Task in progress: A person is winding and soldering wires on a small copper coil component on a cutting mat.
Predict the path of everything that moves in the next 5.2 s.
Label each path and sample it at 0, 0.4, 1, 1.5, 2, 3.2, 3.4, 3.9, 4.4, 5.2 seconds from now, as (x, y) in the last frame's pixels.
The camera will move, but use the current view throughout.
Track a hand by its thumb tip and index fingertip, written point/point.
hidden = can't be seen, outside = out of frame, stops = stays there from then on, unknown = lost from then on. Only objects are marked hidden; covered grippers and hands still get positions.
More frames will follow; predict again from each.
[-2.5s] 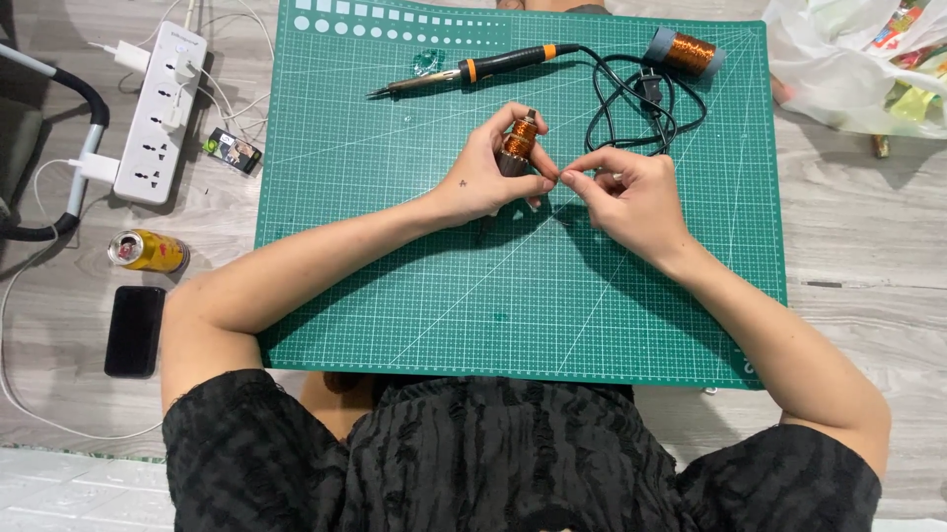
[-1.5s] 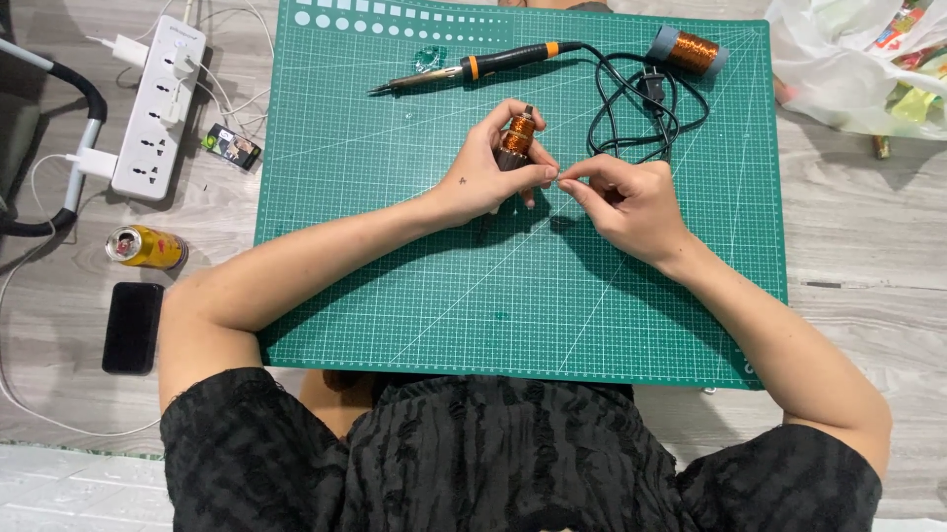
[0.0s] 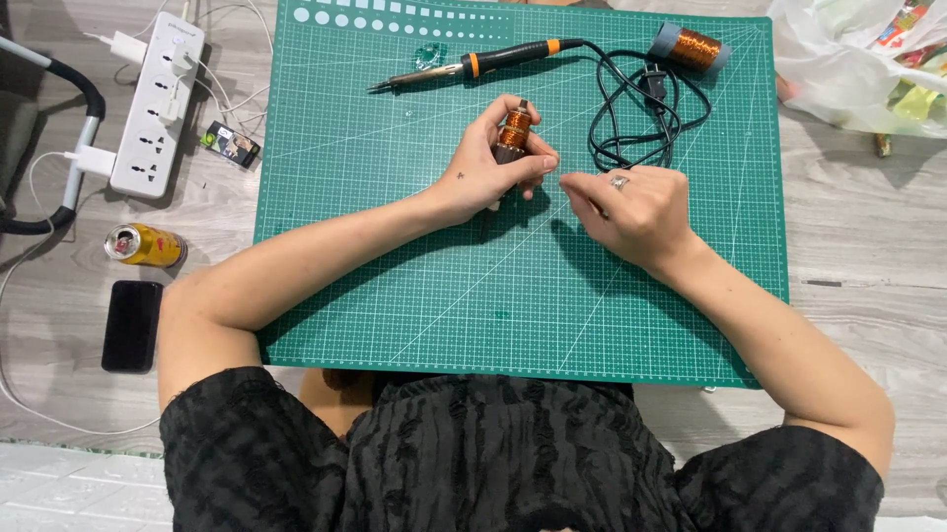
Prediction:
copper-wound motor armature: (509, 146) (507, 147) (509, 153) (510, 160) stops
left hand: (550, 161)/(538, 122) (551, 164)/(536, 122) (548, 168)/(541, 132) (548, 179)/(543, 137) (555, 187)/(545, 142) (554, 177)/(532, 132) (552, 169)/(531, 131) (552, 165)/(530, 132) stops
right hand: (579, 177)/(571, 181) (576, 177)/(574, 168) (576, 168)/(579, 163) (564, 180)/(568, 177) (560, 178)/(561, 174) (572, 180)/(570, 176) (571, 178)/(573, 173) (582, 176)/(572, 178) (588, 168)/(572, 182) (627, 133)/(613, 115)

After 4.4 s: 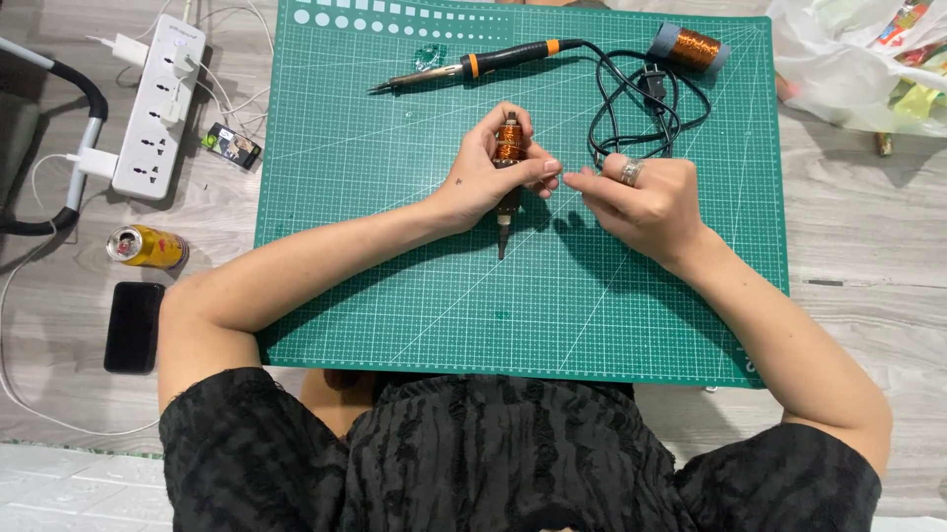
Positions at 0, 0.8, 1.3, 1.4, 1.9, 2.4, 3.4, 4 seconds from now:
left hand: (552, 161)/(529, 131) (551, 160)/(532, 135) (552, 163)/(530, 137) (552, 163)/(529, 138) (548, 161)/(527, 134) (548, 154)/(529, 134) (535, 149)/(533, 134) (549, 189)/(545, 139)
right hand: (588, 167)/(572, 181) (628, 132)/(614, 113) (716, 88)/(778, 17) (709, 94)/(767, 21) (563, 182)/(557, 172) (578, 164)/(573, 166) (609, 159)/(566, 161) (605, 168)/(574, 174)

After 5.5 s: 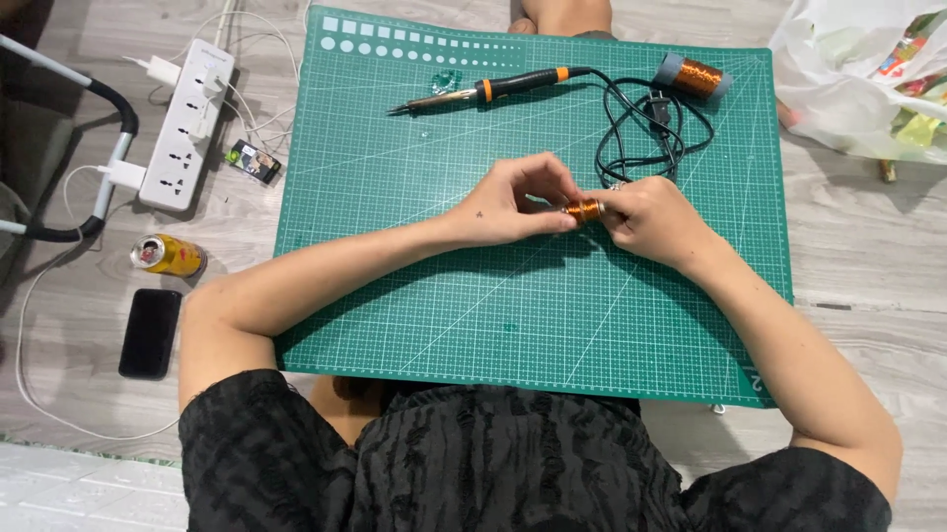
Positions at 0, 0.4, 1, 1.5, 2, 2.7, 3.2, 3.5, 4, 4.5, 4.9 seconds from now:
copper-wound motor armature: (559, 214) (562, 240) (559, 228) (551, 219) (549, 198) (551, 179) (546, 170) (531, 162) (476, 116) (395, 48) (396, 47)
left hand: (573, 223)/(578, 192) (569, 251)/(571, 229) (562, 237)/(561, 212) (566, 227)/(565, 198) (564, 210)/(566, 177) (567, 201)/(572, 160) (555, 172)/(570, 168) (549, 156)/(558, 163) (482, 99)/(498, 110) (391, 33)/(412, 38) (391, 30)/(412, 38)
right hand: (603, 196)/(585, 194) (587, 202)/(585, 203) (585, 198)/(592, 198) (584, 199)/(590, 204) (579, 199)/(581, 203) (592, 183)/(587, 190) (591, 184)/(578, 192) (587, 186)/(578, 194) (641, 156)/(625, 152) (662, 138)/(651, 140) (696, 125)/(681, 122)

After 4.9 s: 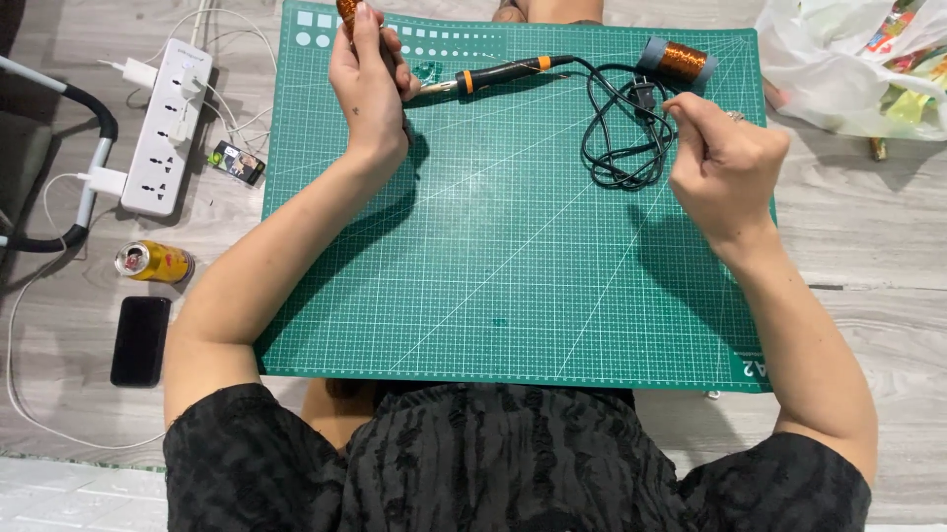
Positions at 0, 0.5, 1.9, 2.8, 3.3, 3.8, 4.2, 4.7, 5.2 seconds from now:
copper-wound motor armature: (367, 33) (329, 37) (489, 134) (508, 143) (530, 212) (539, 206) (530, 190) (524, 165) (521, 154)
left hand: (360, 15)/(384, 23) (322, 15)/(346, 26) (509, 124)/(506, 145) (522, 134)/(525, 157) (542, 212)/(558, 189) (545, 206)/(535, 195) (538, 197)/(535, 167) (536, 177)/(528, 152) (536, 164)/(528, 141)
right hand: (683, 103)/(668, 101) (762, 65)/(740, 63) (662, 174)/(651, 68) (566, 160)/(545, 171) (582, 173)/(545, 164) (575, 153)/(570, 163) (564, 171)/(561, 182) (574, 164)/(550, 161) (577, 165)/(544, 154)

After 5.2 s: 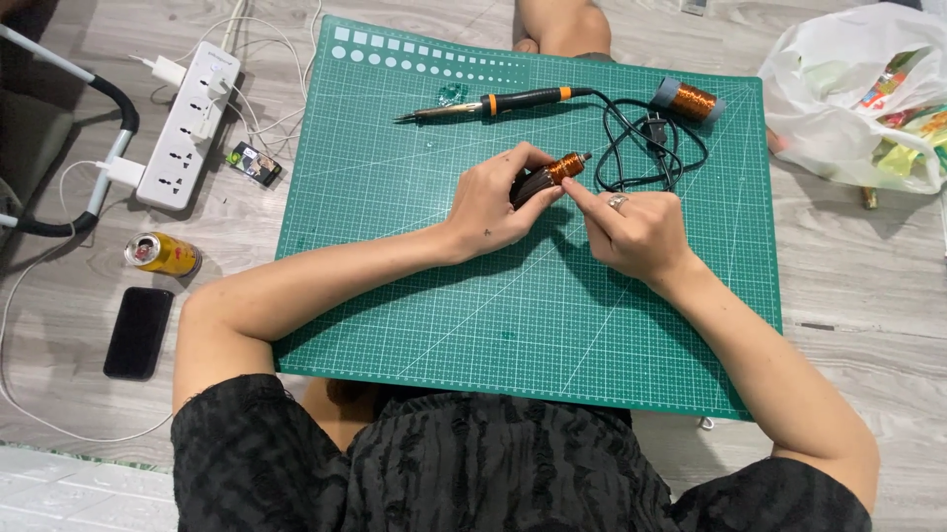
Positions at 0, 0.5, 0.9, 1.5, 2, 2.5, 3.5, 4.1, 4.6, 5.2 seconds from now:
copper-wound motor armature: (545, 177) (546, 180) (564, 222) (557, 203) (552, 177) (558, 194) (569, 227) (556, 194) (555, 189) (550, 181)
left hand: (558, 188)/(552, 166) (562, 192)/(561, 166) (570, 231)/(576, 209) (563, 213)/(568, 186) (564, 187)/(562, 160) (574, 207)/(576, 175) (580, 243)/(588, 204) (565, 205)/(561, 173) (565, 200)/(558, 171) (562, 187)/(560, 166)
right hand: (597, 192)/(567, 180) (595, 191)/(579, 198) (591, 192)/(592, 195) (580, 205)/(581, 208) (598, 197)/(582, 195) (601, 204)/(607, 223) (607, 177)/(605, 178) (585, 204)/(584, 202) stops

